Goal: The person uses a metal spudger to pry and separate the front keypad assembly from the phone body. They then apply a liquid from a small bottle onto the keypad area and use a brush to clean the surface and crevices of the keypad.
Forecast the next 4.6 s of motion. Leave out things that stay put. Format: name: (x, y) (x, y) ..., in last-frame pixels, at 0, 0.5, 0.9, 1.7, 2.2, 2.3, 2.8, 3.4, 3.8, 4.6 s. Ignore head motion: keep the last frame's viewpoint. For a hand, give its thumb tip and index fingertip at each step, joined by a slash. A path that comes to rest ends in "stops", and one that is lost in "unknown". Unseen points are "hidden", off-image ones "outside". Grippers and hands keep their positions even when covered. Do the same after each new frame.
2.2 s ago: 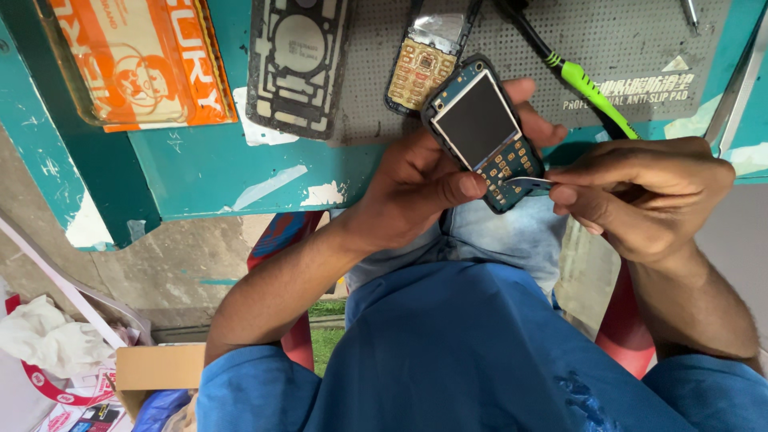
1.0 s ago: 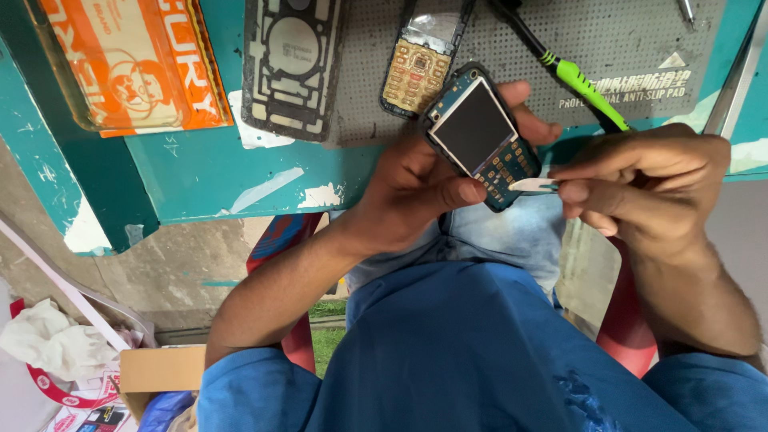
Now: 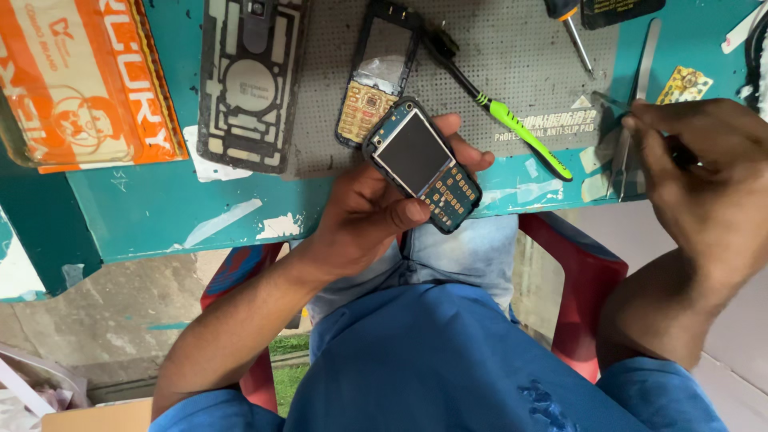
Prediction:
right hand: (638, 125)/(643, 109) (635, 130)/(640, 120) (647, 142)/(653, 128) (641, 125)/(638, 115) (650, 98)/(637, 89) (653, 102)/(638, 91) (661, 109)/(638, 97) (648, 109)/(629, 98) (650, 116)/(626, 89) (649, 126)/(612, 99)

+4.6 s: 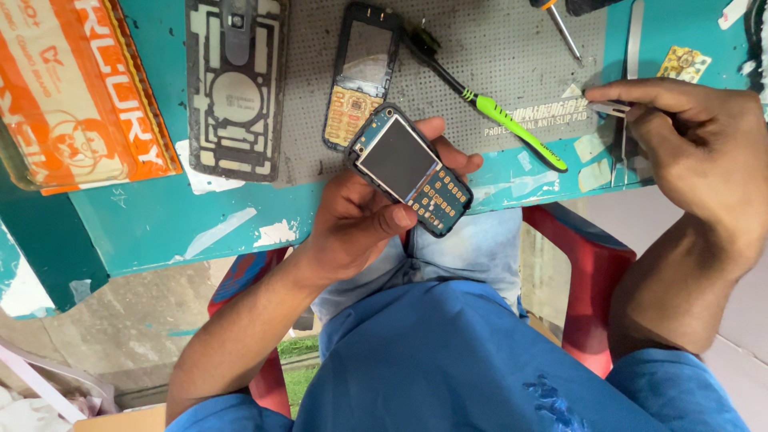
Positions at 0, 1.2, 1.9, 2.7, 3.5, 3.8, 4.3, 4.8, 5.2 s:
opened keypad phone body with screen: (409, 169) (469, 289) (459, 308) (464, 318) (310, 253) (303, 250) (364, 205) (373, 206) (375, 205)
small metal blade spudger: (612, 109) (614, 275) (594, 293) (599, 309) (473, 148) (475, 140) (464, 244) (440, 236) (445, 232)
left hand: (410, 217)/(429, 135) (461, 308)/(484, 258) (450, 322)/(470, 280) (454, 330)/(478, 290) (299, 287)/(321, 212) (298, 285)/(318, 206) (363, 252)/(383, 176) (378, 257)/(392, 180) (376, 260)/(393, 179)
right hand: (645, 116)/(605, 90) (631, 285)/(604, 264) (607, 301)/(586, 284) (614, 304)/(604, 302) (493, 143)/(476, 132) (493, 136)/(481, 127) (487, 242)/(497, 245) (449, 247)/(459, 243) (452, 237)/(465, 228)

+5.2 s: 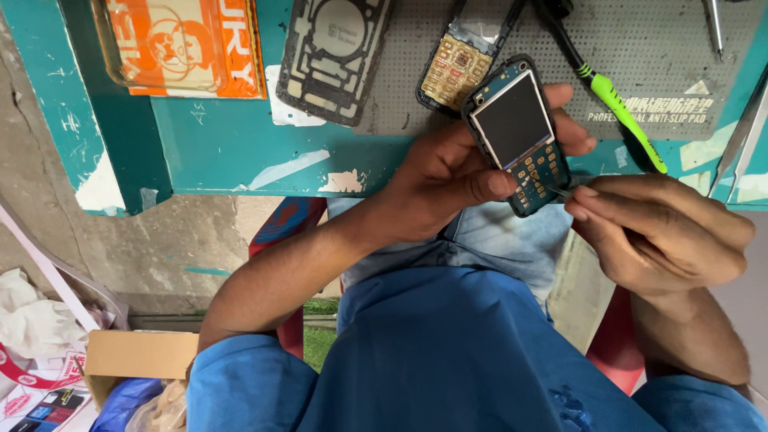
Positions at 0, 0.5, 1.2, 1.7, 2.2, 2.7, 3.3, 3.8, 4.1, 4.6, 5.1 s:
opened keypad phone body with screen: (517, 136) (515, 133) (517, 133) (518, 134) (517, 131) (516, 133) (534, 140) (540, 142) (543, 144) stops
small metal blade spudger: (559, 191) (556, 191) (551, 191) (545, 190) (559, 190) (551, 193) (549, 188) (544, 193) stops
right hand: (564, 198)/(588, 188) (562, 193)/(581, 184) (564, 192)/(583, 181) (566, 191)/(580, 176) (576, 188)/(587, 174) (582, 193)/(593, 183) (569, 178)/(582, 168) (566, 179)/(576, 174) (569, 180)/(578, 173) (565, 182)/(574, 178) (583, 183)/(573, 181)

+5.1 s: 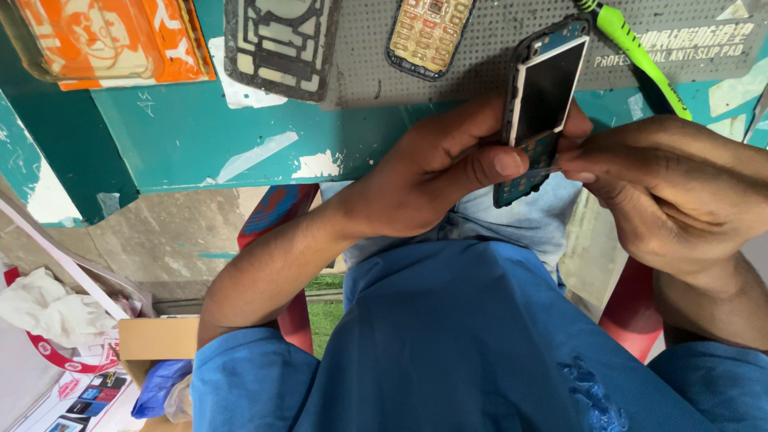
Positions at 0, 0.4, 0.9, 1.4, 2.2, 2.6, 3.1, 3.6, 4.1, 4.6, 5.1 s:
small metal blade spudger: (547, 172) (546, 175) (546, 175) (632, 124) (720, 55) (719, 70) (734, 69) (593, 197) (543, 174) (540, 173) (559, 169)
left hand: (511, 166)/(556, 130) (512, 163)/(556, 132) (512, 166)/(555, 129) (505, 155)/(548, 115) (509, 153)/(553, 94) (509, 155)/(555, 94) (507, 157)/(553, 96) (508, 148)/(554, 105) (512, 154)/(561, 113) stops
right hand: (593, 150)/(581, 149) (594, 148)/(581, 154) (582, 146)/(577, 153) (667, 103)/(664, 105) (762, 52)/(745, 42) (767, 79)/(724, 43) outside/(742, 38) (640, 192)/(633, 165) (586, 163)/(585, 150) (588, 157)/(585, 147) (599, 164)/(599, 156)

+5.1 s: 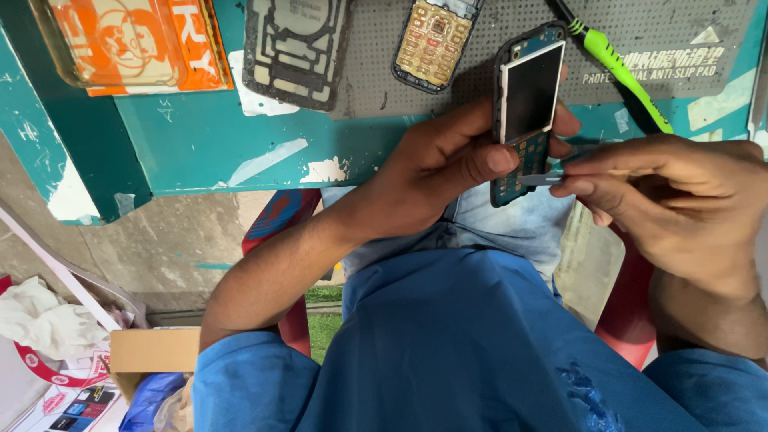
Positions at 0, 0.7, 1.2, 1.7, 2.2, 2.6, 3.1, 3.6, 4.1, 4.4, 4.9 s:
small metal blade spudger: (545, 179) (682, 94) (691, 37) (702, 67) (537, 190) (536, 184) (536, 185) (529, 188) stops
left hand: (502, 162)/(543, 122) (501, 160)/(545, 101) (500, 160)/(544, 101) (496, 155)/(540, 104) (505, 152)/(545, 113) (506, 157)/(549, 121) (514, 160)/(553, 126) (517, 162)/(551, 127) (518, 168)/(552, 133) (520, 169)/(552, 131) (513, 171)/(552, 131)
right hand: (582, 174)/(581, 167) (733, 92)/(739, 82) (730, 36)/(733, 37) (746, 65)/(755, 62) (577, 181)/(579, 170) (580, 171)/(576, 159) (576, 170)/(571, 159) (567, 173)/(562, 162) (565, 173)/(560, 164) stops

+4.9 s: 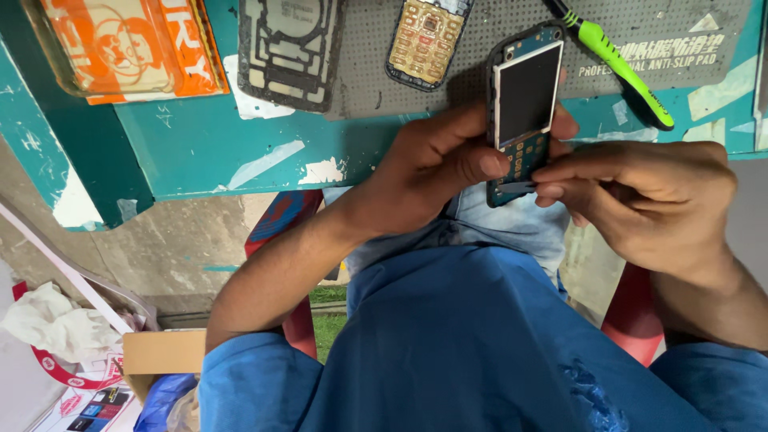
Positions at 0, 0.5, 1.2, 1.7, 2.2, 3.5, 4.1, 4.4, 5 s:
opened keypad phone body with screen: (524, 113) (524, 115) (522, 114) (492, 94) (493, 95) (497, 94) (495, 94) (495, 96) (499, 177)
small metal blade spudger: (518, 186) (520, 190) (523, 190) (653, 97) (700, 58) (730, 62) (722, 46) (726, 39) hidden
left hand: (498, 166)/(538, 124) (497, 170)/(540, 133) (494, 167)/(535, 124) (469, 148)/(518, 99) (475, 150)/(519, 97) (480, 149)/(518, 83) (477, 149)/(519, 85) (478, 146)/(517, 82) (501, 195)/(524, 171)
right hand: (557, 166)/(552, 161) (559, 172)/(551, 164) (563, 173)/(558, 166) (683, 100)/(670, 95) (738, 56)/(740, 56) outside outside/(766, 65) outside (730, 195)/(729, 157)

